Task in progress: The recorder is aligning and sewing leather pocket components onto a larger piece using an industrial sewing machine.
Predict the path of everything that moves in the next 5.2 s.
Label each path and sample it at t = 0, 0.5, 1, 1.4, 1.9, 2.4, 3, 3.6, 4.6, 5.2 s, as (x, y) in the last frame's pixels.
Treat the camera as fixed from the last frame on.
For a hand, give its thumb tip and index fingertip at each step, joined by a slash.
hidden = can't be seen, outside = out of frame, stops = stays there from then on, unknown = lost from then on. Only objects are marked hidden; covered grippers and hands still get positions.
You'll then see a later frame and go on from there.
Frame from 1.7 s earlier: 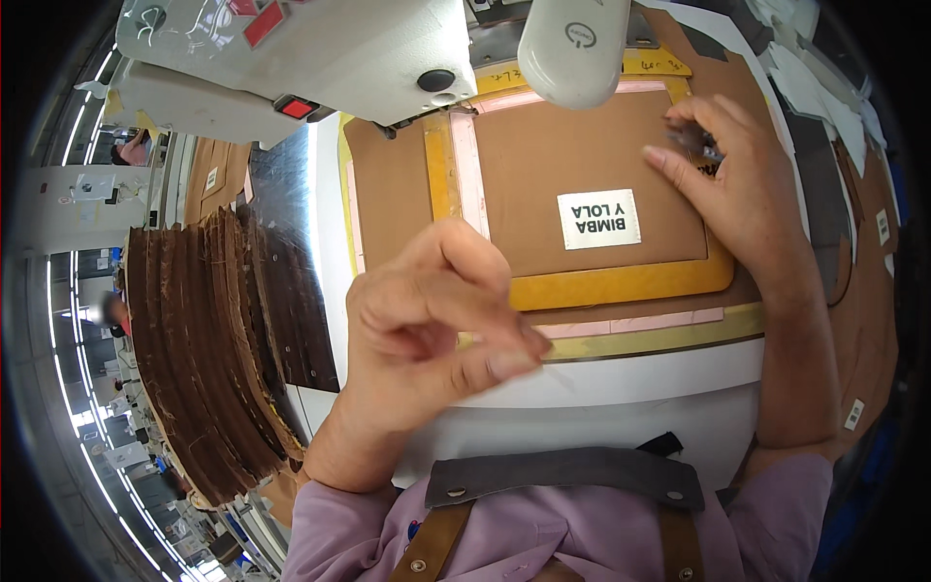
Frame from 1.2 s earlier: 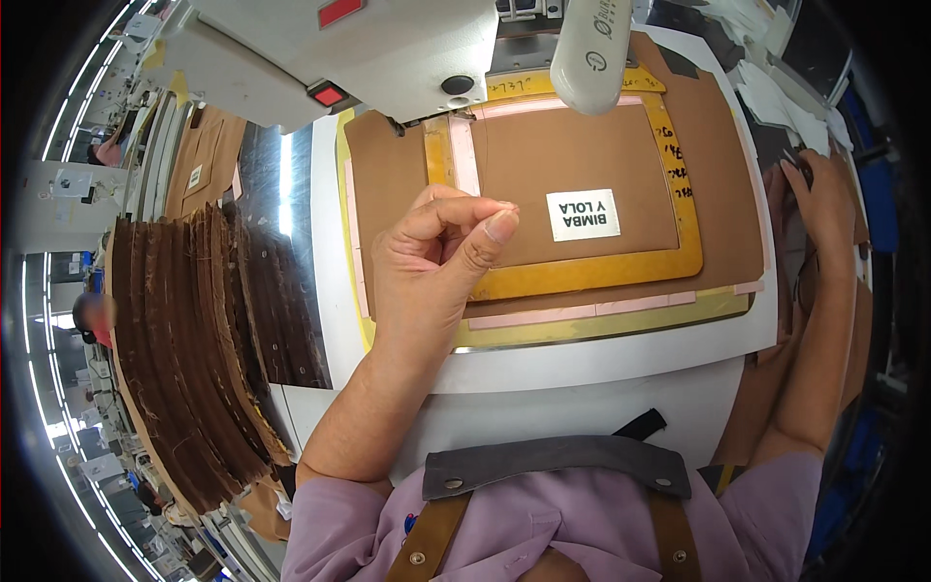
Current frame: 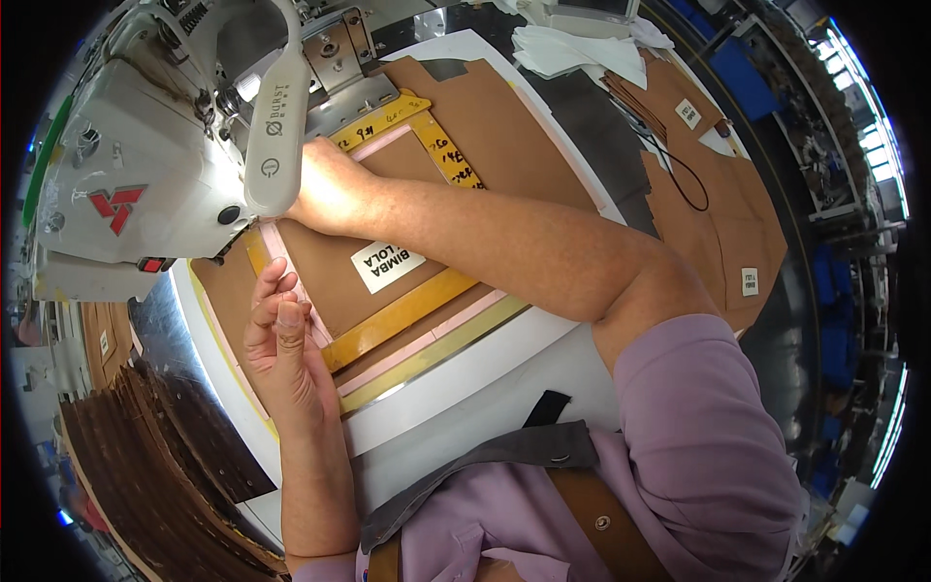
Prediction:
thin sewing thread: hidden hidden hidden hidden hidden (306, 289) (286, 275) (313, 221) (318, 219) (294, 221)
left hand: (285, 306)/(288, 298) (308, 300)/(303, 289) (289, 306)/(290, 294) (292, 298)/(295, 281) (278, 296)/(279, 279) (281, 289)/(279, 273) (276, 288)/(275, 269) (271, 281)/(272, 261) (282, 285)/(275, 263) (280, 286)/(273, 261)
right hand: (266, 214)/(265, 201) (280, 203)/(287, 194) (389, 91)/(403, 92) (416, 131)/(415, 108) (263, 304)/(263, 308) (290, 268)/(296, 274) (289, 281)/(296, 293) (292, 157)/(299, 162) (260, 190)/(251, 162) (247, 187)/(237, 164)

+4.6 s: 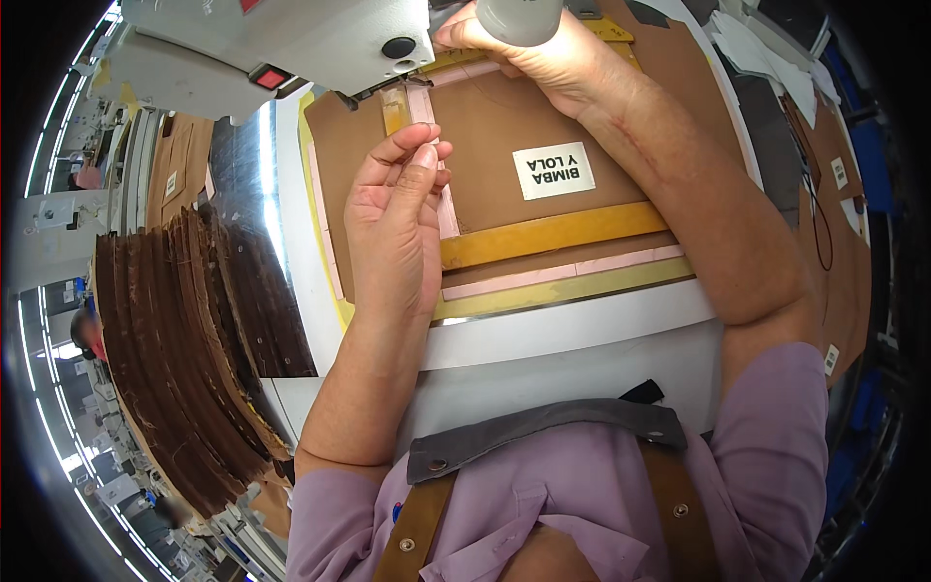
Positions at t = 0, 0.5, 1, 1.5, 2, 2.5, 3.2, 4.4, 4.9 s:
thin sewing thread: (492, 99) (462, 90) hidden hidden hidden hidden hidden hidden (446, 84)
left hand: (422, 154)/(422, 128) (420, 155)/(418, 126) (425, 131)/(408, 105) (410, 97)/(391, 88) (417, 84)/(401, 84) (456, 235)/(446, 235) (603, 365)/(618, 310) (446, 105)/(440, 105) (430, 104)/(418, 102)
right hand: (432, 44)/(426, 16) (420, 33)/(407, 12) (418, 52)/(403, 30) (411, 67)/(418, 60) (416, 65)/(414, 59) (454, 66)/(476, 62) (594, 328)/(595, 324) (457, 101)/(456, 86) (471, 77)/(474, 66)

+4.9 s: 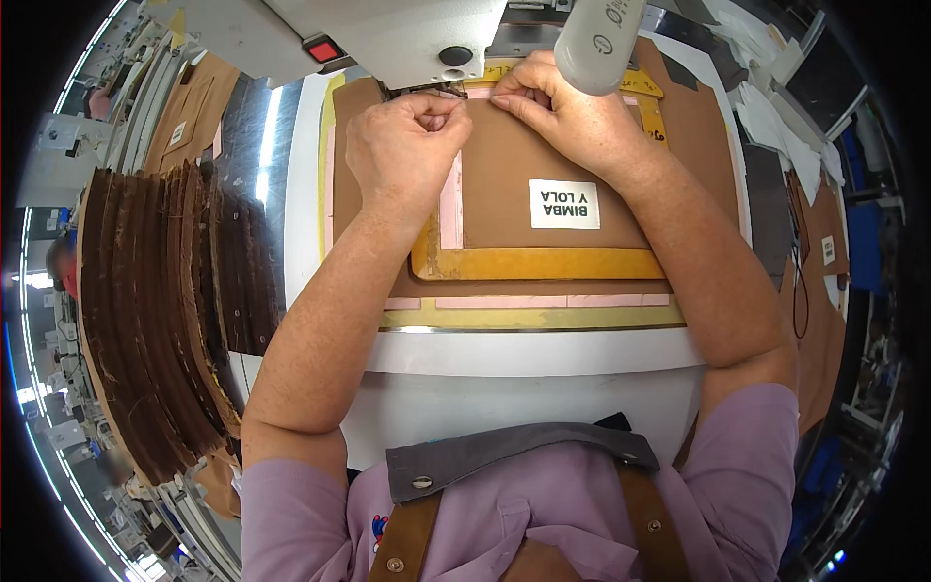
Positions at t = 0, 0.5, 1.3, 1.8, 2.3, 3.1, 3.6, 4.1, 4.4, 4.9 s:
right hand: (503, 97)/(507, 87) (503, 100)/(508, 88) (504, 99)/(508, 89) (494, 107)/(489, 94) (483, 117)/(474, 101) (488, 110)/(479, 95) (481, 90)/(463, 72) (461, 92)/(449, 78) stops

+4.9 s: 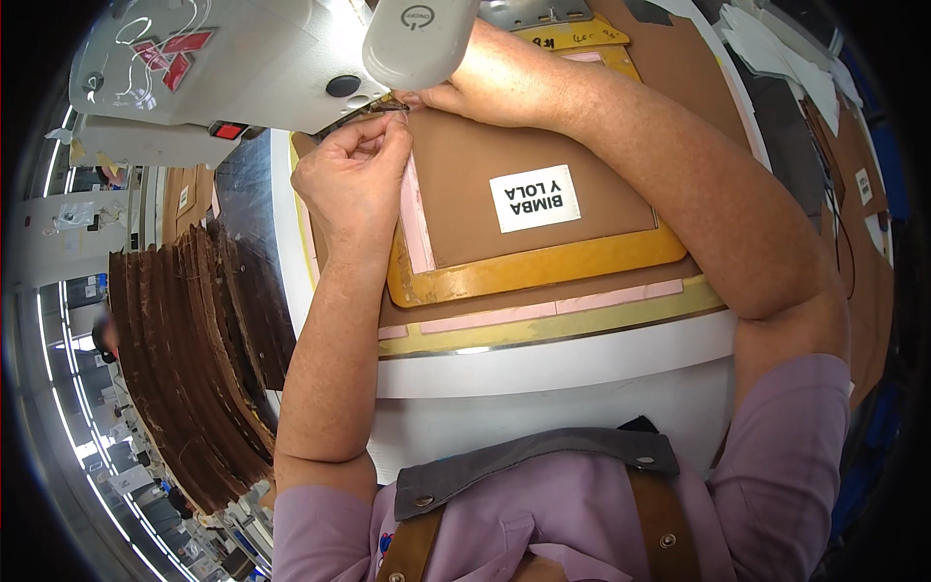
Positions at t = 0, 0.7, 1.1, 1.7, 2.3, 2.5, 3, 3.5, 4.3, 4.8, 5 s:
left hand: (398, 121)/(387, 119) (400, 121)/(390, 120) (403, 122)/(393, 119) (404, 124)/(396, 119) (403, 123)/(393, 119) (403, 120)/(394, 117) (401, 120)/(392, 116) (399, 125)/(389, 118) (403, 121)/(391, 118) (394, 144)/(386, 128) (391, 144)/(386, 132)
right hand: (407, 99)/(398, 90) (413, 101)/(418, 84) (417, 103)/(420, 87) (421, 100)/(422, 87) (419, 96)/(411, 85) (410, 102)/(396, 90) (401, 103)/(395, 92) (407, 100)/(395, 92) (406, 103)/(398, 92) (408, 61)/(398, 63) (420, 18)/(402, 34)

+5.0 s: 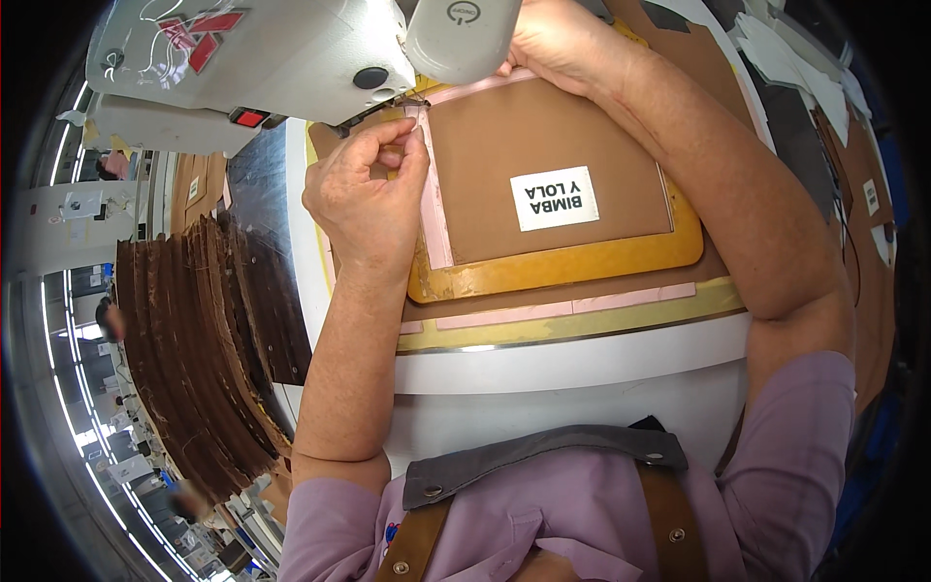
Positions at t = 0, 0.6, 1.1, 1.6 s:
left hand: (410, 139)/(405, 127) (414, 138)/(411, 133) (460, 139)/(443, 117) (445, 133)/(439, 133)
right hand: (443, 15)/(424, 30) outside (453, 113)/(436, 93) (456, 128)/(457, 121)

